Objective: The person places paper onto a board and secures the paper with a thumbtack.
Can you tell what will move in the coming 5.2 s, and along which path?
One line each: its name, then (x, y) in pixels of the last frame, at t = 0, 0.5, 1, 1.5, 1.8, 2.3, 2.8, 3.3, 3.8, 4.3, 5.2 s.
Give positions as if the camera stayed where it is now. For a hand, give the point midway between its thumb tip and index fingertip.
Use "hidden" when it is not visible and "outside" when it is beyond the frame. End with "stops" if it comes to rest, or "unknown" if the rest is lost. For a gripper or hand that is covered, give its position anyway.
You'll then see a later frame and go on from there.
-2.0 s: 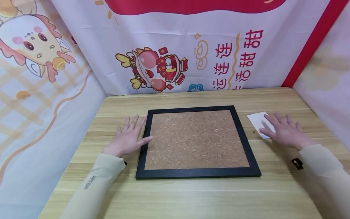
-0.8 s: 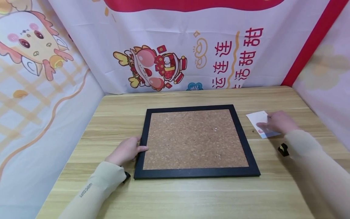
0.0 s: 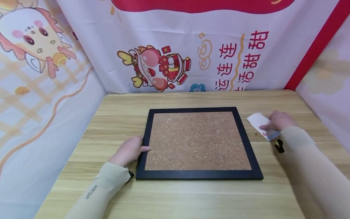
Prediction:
white note paper with blue stripe: (264, 126) (267, 122) (269, 106) (254, 105) (243, 109) (226, 116) (213, 124) (204, 130) (198, 134) (195, 140) (196, 143)
left hand: (147, 144) (147, 144) (147, 144) (146, 142) (146, 143) (147, 144) (147, 140) (171, 136) (186, 142) (187, 149) (186, 154)
right hand: (261, 127) (268, 118) (270, 101) (255, 100) (244, 105) (228, 113) (216, 121) (206, 127) (200, 130) (196, 133) (197, 132)

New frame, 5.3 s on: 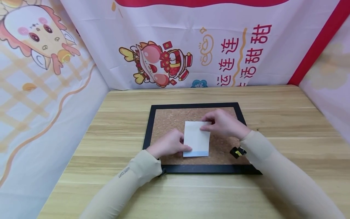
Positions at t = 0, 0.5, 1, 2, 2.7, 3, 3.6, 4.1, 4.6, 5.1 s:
left hand: (186, 150) (183, 149) (181, 147) (186, 138) stops
right hand: (197, 127) (195, 128) (194, 130) (194, 129) (195, 126) (208, 112) (248, 111) (261, 126) (260, 129) (255, 130)

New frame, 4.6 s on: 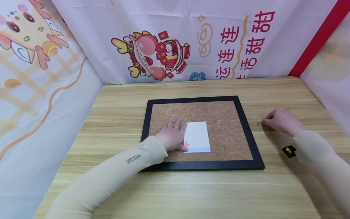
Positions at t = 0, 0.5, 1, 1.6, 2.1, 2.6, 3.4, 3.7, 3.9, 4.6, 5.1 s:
small metal thumbtack: (258, 123) (257, 124) (256, 125) (257, 115) (234, 113) (209, 132) (194, 152) (193, 155) (193, 155) hidden hidden
right hand: (260, 123) (256, 125) (254, 125) (254, 116) (232, 115) (208, 133) (197, 156) (196, 160) (196, 161) (199, 150) (201, 131)

